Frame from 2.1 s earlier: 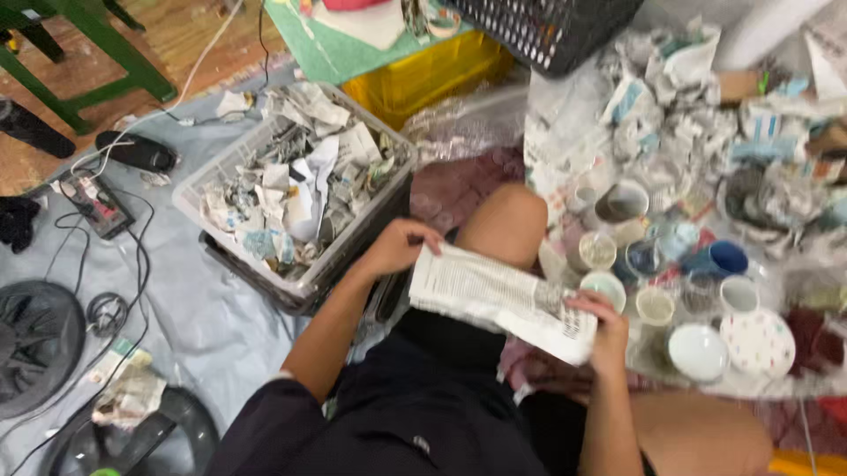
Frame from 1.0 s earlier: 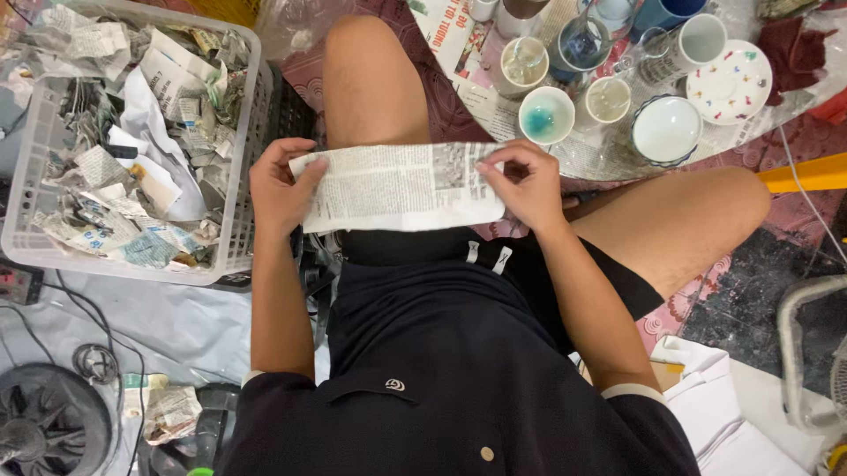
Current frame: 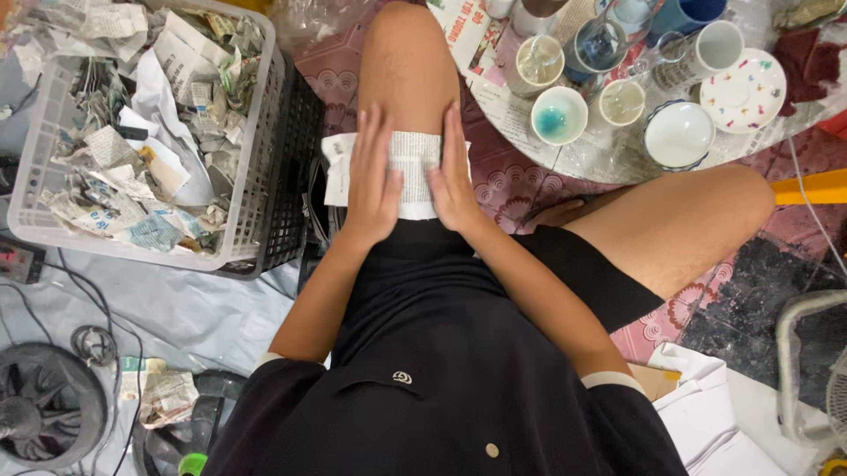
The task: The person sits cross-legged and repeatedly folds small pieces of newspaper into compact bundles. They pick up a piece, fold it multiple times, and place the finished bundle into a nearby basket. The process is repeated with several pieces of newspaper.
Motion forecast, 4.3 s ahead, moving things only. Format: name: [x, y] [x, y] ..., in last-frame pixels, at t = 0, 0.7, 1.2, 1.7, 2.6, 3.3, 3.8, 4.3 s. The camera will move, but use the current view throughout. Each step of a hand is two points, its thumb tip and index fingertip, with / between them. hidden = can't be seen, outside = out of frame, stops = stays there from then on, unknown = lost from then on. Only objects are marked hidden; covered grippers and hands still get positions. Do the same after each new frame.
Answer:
folded newspaper strip with dense text: [408, 175] [408, 174] [404, 173] [468, 147] [549, 221] [555, 178] [550, 171] [555, 187]
left hand: [401, 166]/[389, 118] [354, 153]/[368, 132] [360, 155]/[354, 139] [412, 100]/[387, 31] [532, 183]/[541, 180] [532, 161]/[544, 135] [533, 170]/[541, 152] [521, 173]/[546, 168]
right hand: [430, 165]/[453, 110] [467, 152]/[467, 120] [450, 156]/[481, 105] [514, 177]/[519, 173] [589, 194]/[583, 191] [572, 182]/[638, 148] [570, 181]/[571, 174] [613, 176]/[592, 156]

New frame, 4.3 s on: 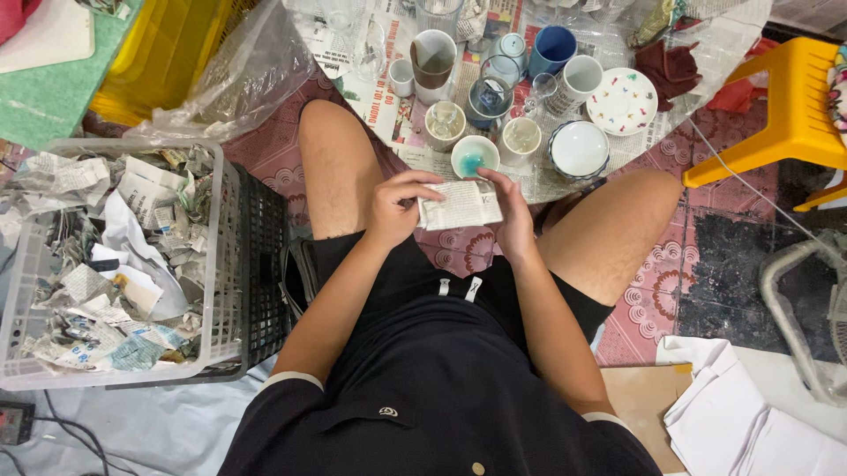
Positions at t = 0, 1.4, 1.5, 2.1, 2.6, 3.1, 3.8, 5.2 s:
folded newspaper strip with dense text: [459, 205] [456, 228] [455, 231] [439, 205] [444, 202] [445, 204] [447, 206] [451, 197]
left hand: [426, 202]/[441, 193] [455, 229]/[451, 222] [453, 229]/[452, 221] [419, 207]/[418, 190] [420, 201]/[426, 186] [416, 198]/[427, 193] [431, 192]/[433, 183] [430, 202]/[434, 191]
right hand: [505, 184]/[483, 173] [476, 193]/[477, 189] [474, 193]/[475, 188] [454, 209]/[456, 202] [459, 201]/[459, 188] [457, 207]/[457, 191] [460, 200]/[457, 191] [467, 197]/[462, 189]

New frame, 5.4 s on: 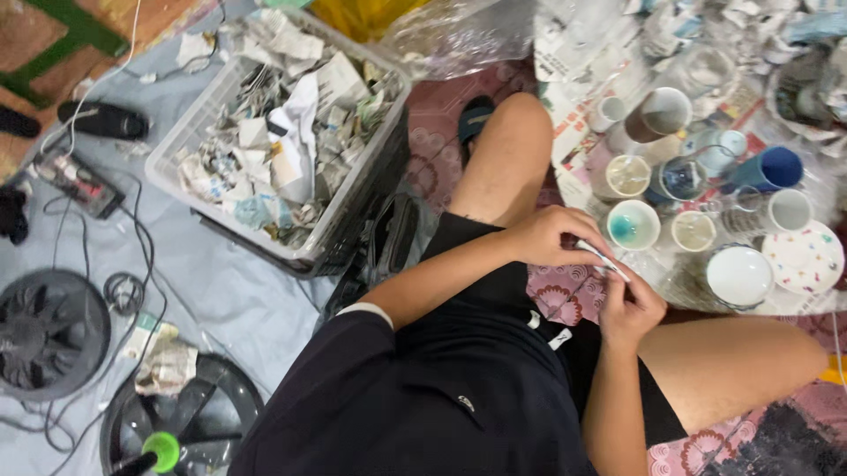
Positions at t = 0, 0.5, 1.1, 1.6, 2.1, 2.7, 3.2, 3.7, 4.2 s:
folded newspaper strip with dense text: [602, 260] [429, 153] [352, 157] hidden hidden hidden hidden hidden hidden
torn newspaper sheet with photos: [711, 66] [711, 66] [711, 66] [711, 66] [711, 66] [711, 66] [711, 66] [707, 83] [721, 88]
left hand: [596, 263]/[607, 252] [418, 167]/[413, 157] [351, 168]/[350, 165] [388, 123]/[389, 115] [744, 154]/[777, 134] [735, 157]/[769, 143] [731, 164]/[762, 148] [724, 166]/[763, 145] [715, 161]/[747, 136]
right hand: [616, 268]/[615, 260] [551, 293]/[549, 279] [516, 292]/[513, 275] [552, 302]/[550, 283] [728, 176]/[728, 158] [683, 119]/[688, 109] [728, 99]/[742, 88] [683, 134]/[688, 117] [737, 112]/[738, 107]

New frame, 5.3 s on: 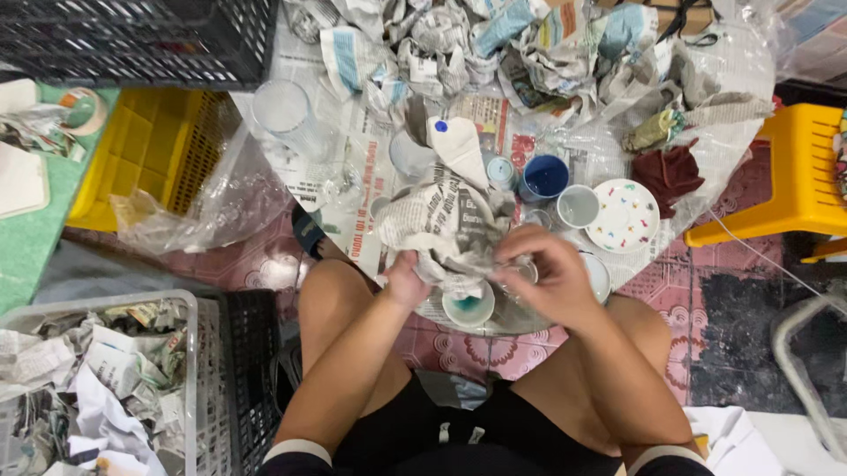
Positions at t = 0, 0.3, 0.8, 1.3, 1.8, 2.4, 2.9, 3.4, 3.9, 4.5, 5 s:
torn newspaper sheet with photos: [443, 222] [481, 226] [479, 202] [428, 201] [347, 214] [352, 212] [409, 222] [473, 320] [396, 394] [365, 405] [383, 405]
cream ceramic cup: hidden [484, 244] [492, 244] [521, 223] [505, 99] [462, 124] stops
left hand: [404, 250]/[438, 235] [418, 239]/[456, 226] [431, 227]/[466, 214] [406, 219]/[406, 204] [292, 212]/[318, 180] [296, 209]/[317, 180] [403, 218]/[395, 198] [372, 331]/[391, 257] [332, 405]/[339, 381] [281, 358]/[283, 344] [308, 374]/[306, 353]
right hand: [495, 277]/[505, 255] [587, 204]/[616, 195] [520, 240]/[541, 230] [536, 215]/[544, 194] [530, 103]/[543, 93] [480, 120]/[491, 103] [519, 165]/[495, 157] [529, 344]/[526, 337] [468, 357]/[478, 348] [428, 339]/[417, 320] [439, 311]/[438, 304]

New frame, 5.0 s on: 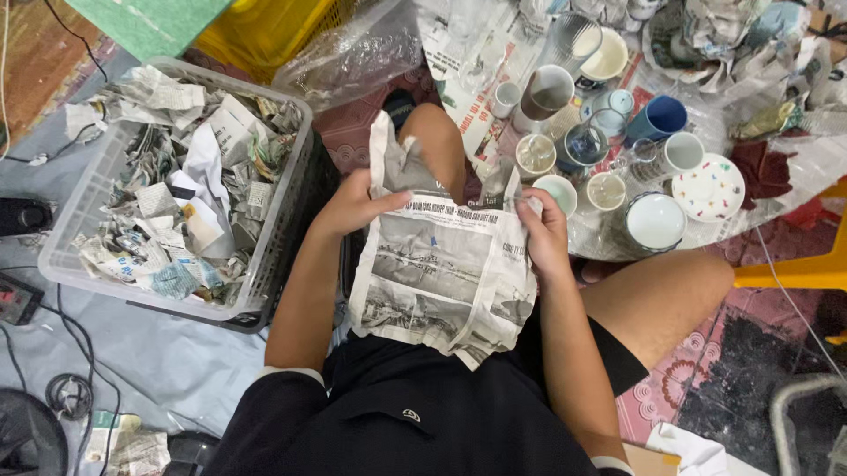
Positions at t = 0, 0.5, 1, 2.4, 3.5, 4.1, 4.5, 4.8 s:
torn newspaper sheet with photos: [443, 262] [442, 270] [432, 252] [444, 244] [443, 261] [449, 258] [435, 257] [434, 257]
left hand: [405, 197]/[407, 184] [416, 212]/[407, 162] [389, 230]/[387, 215] [377, 211]/[384, 205] [387, 231]/[385, 229] [445, 242]/[457, 207] [429, 238]/[419, 192] [409, 233]/[396, 194]
right hand: [520, 211]/[522, 204] [528, 210]/[556, 187] [519, 270]/[502, 230] [525, 224]/[515, 226] [528, 243]/[520, 248] [537, 243]/[518, 238] [458, 219]/[469, 188] [479, 217]/[467, 198]

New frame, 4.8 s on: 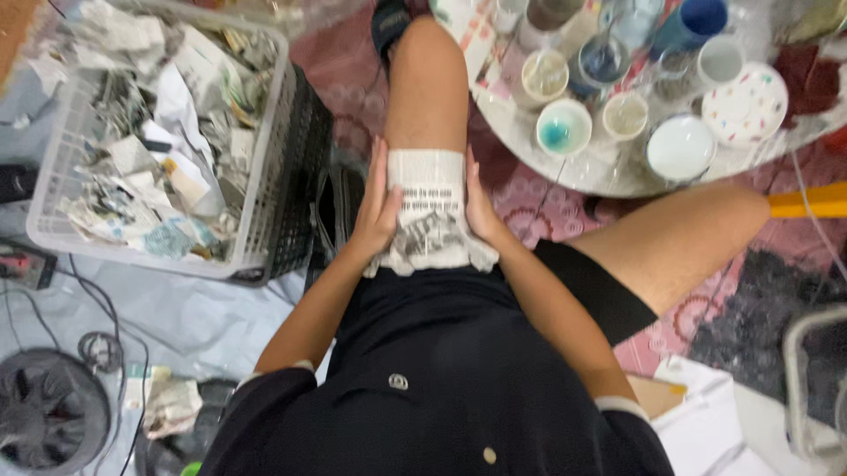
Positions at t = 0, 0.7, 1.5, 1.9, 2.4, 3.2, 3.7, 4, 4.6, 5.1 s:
torn newspaper sheet with photos: [429, 212] [425, 220] [552, 154] [545, 157] [540, 184] [549, 205] [548, 181] [551, 182] [565, 209] [535, 211]
left hand: [398, 188]/[380, 144] [378, 165]/[367, 137] [517, 168]/[506, 115] [517, 175]/[519, 152] [498, 171]/[510, 150] [520, 177]/[522, 161] [518, 183]/[524, 154] [513, 171]/[515, 150] [538, 184]/[542, 124] [533, 201]/[527, 192]
right hand: [475, 163]/[462, 142] [431, 178]/[446, 162] [600, 173]/[616, 160] [582, 179]/[592, 169] [587, 187]/[590, 178] [632, 189]/[633, 159] [597, 180]/[594, 171] [603, 181]/[602, 176] [610, 182]/[607, 187] [575, 203]/[583, 190]

